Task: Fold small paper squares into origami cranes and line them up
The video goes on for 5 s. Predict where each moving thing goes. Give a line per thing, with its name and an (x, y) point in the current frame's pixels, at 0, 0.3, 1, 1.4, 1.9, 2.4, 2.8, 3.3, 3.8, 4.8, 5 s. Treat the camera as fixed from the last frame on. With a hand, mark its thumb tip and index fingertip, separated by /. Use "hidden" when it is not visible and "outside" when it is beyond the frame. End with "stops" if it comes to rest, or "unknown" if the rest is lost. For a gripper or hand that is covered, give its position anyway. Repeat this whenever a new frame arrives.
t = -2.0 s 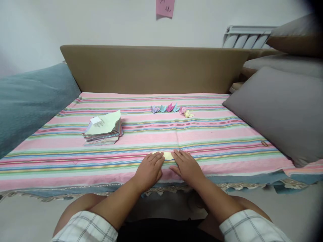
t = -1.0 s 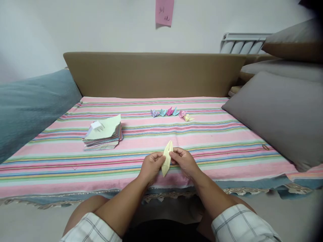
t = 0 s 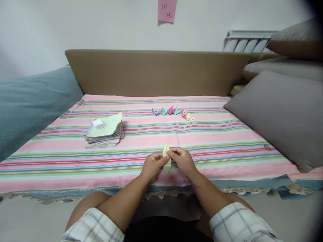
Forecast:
pale yellow folded origami paper: (167, 159) (166, 160) (166, 162) stops
left hand: (172, 157)/(170, 158) (170, 157)/(168, 161) (171, 158)/(167, 163) (172, 159)/(170, 163) (173, 160)/(170, 165) (174, 161)/(171, 166) (173, 161)/(169, 165) (173, 161)/(170, 165) (174, 162)/(168, 167) stops
right hand: (168, 152)/(168, 153) (168, 152)/(168, 153) (168, 153)/(171, 151) (168, 153)/(168, 155) (169, 151)/(170, 155) (168, 152)/(171, 159) (170, 150)/(170, 154) (167, 152)/(167, 156) (167, 152)/(169, 159) stops

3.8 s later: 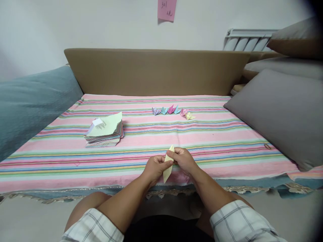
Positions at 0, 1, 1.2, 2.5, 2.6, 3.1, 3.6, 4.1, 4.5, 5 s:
pale yellow folded origami paper: (169, 164) (168, 163) (167, 163) (168, 164) (169, 161) (169, 159) (173, 156) (165, 161) stops
left hand: (175, 161)/(169, 166) (173, 161)/(168, 165) (173, 161)/(167, 166) (173, 160)/(169, 165) (175, 163)/(171, 166) (175, 162)/(171, 164) (175, 166)/(172, 168) (170, 158)/(165, 153) (171, 160)/(164, 151) (163, 165)/(170, 160)
right hand: (167, 151)/(170, 158) (166, 154)/(170, 160) (167, 151)/(169, 158) (166, 151)/(168, 156) (167, 149)/(169, 154) (167, 149)/(169, 154) (171, 146)/(173, 151) (166, 150)/(168, 154) (166, 147)/(167, 151) (162, 149)/(163, 151)

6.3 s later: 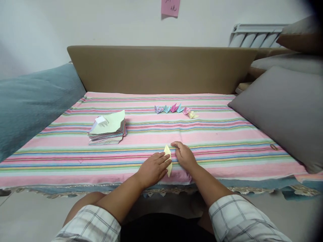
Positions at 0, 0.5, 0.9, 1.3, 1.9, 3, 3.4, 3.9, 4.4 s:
left hand: (168, 172)/(172, 162) (167, 172)/(172, 162) (167, 172)/(171, 162) (166, 169)/(170, 158) (165, 169)/(169, 160) (167, 162)/(169, 159) (167, 159)/(166, 160) (166, 157)/(165, 160) (165, 157)/(164, 160)
right hand: (177, 150)/(171, 146) (177, 158)/(170, 154) (178, 159)/(171, 153) (178, 162)/(170, 159) (174, 165)/(170, 162) (171, 163)/(170, 160) (170, 160)/(171, 160) (170, 158)/(171, 159) (171, 155)/(171, 158)

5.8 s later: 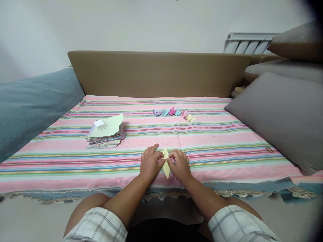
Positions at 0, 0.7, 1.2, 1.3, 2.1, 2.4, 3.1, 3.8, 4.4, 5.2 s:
pale yellow folded origami paper: (166, 163) (166, 165) (166, 163) (166, 164) (165, 154) (165, 157) (166, 162) (167, 158) (167, 156) (166, 155)
left hand: (163, 160)/(163, 158) (164, 160)/(165, 159) (164, 160)/(164, 156) (164, 160)/(164, 154) (167, 154)/(168, 150) (165, 151)/(166, 150) (162, 165)/(169, 162) (166, 165)/(168, 166) (165, 161)/(164, 163) (166, 162)/(165, 164)
right hand: (169, 159)/(169, 157) (169, 160)/(163, 153) (169, 158)/(167, 150) (169, 158)/(167, 152) (169, 153)/(172, 144) (169, 153)/(171, 145) (167, 157)/(169, 157) (171, 164)/(168, 161) stops

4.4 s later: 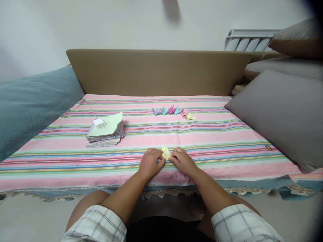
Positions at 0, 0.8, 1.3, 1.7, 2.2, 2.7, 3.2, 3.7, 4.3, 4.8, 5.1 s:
left hand: (164, 159)/(163, 161) (165, 160)/(164, 162) (163, 158)/(162, 163) (164, 158)/(162, 163) (164, 158)/(165, 153) (163, 158)/(164, 154) (163, 159)/(163, 150) (163, 158)/(165, 150) (163, 158)/(159, 145) (166, 155)/(165, 154) (165, 156)/(164, 153)
right hand: (170, 158)/(171, 160) (169, 159)/(169, 160) (169, 156)/(171, 160) (169, 156)/(173, 160) (170, 156)/(169, 156) (169, 156)/(166, 151) (168, 158)/(165, 150) (169, 153)/(170, 146) (168, 157)/(167, 153) (166, 154)/(169, 150) (169, 154)/(170, 151)

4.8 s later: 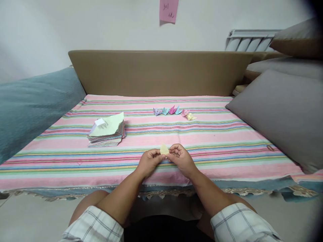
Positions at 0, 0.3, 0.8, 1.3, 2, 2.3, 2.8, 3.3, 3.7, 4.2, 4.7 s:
left hand: (166, 155)/(166, 154) (165, 156)/(165, 153) (166, 158)/(166, 155) (167, 156)/(166, 155) (168, 159)/(169, 157) (168, 159)/(169, 157) (168, 158)/(167, 158) (166, 157)/(165, 157) (166, 156)/(164, 157) (166, 156)/(160, 152) (166, 158)/(163, 153)
right hand: (167, 154)/(170, 150) (170, 154)/(170, 151) (169, 155)/(170, 154) (166, 155)/(166, 155) (170, 154)/(169, 155) (170, 154)/(169, 155) (169, 154)/(168, 153) (169, 153)/(166, 153) stops

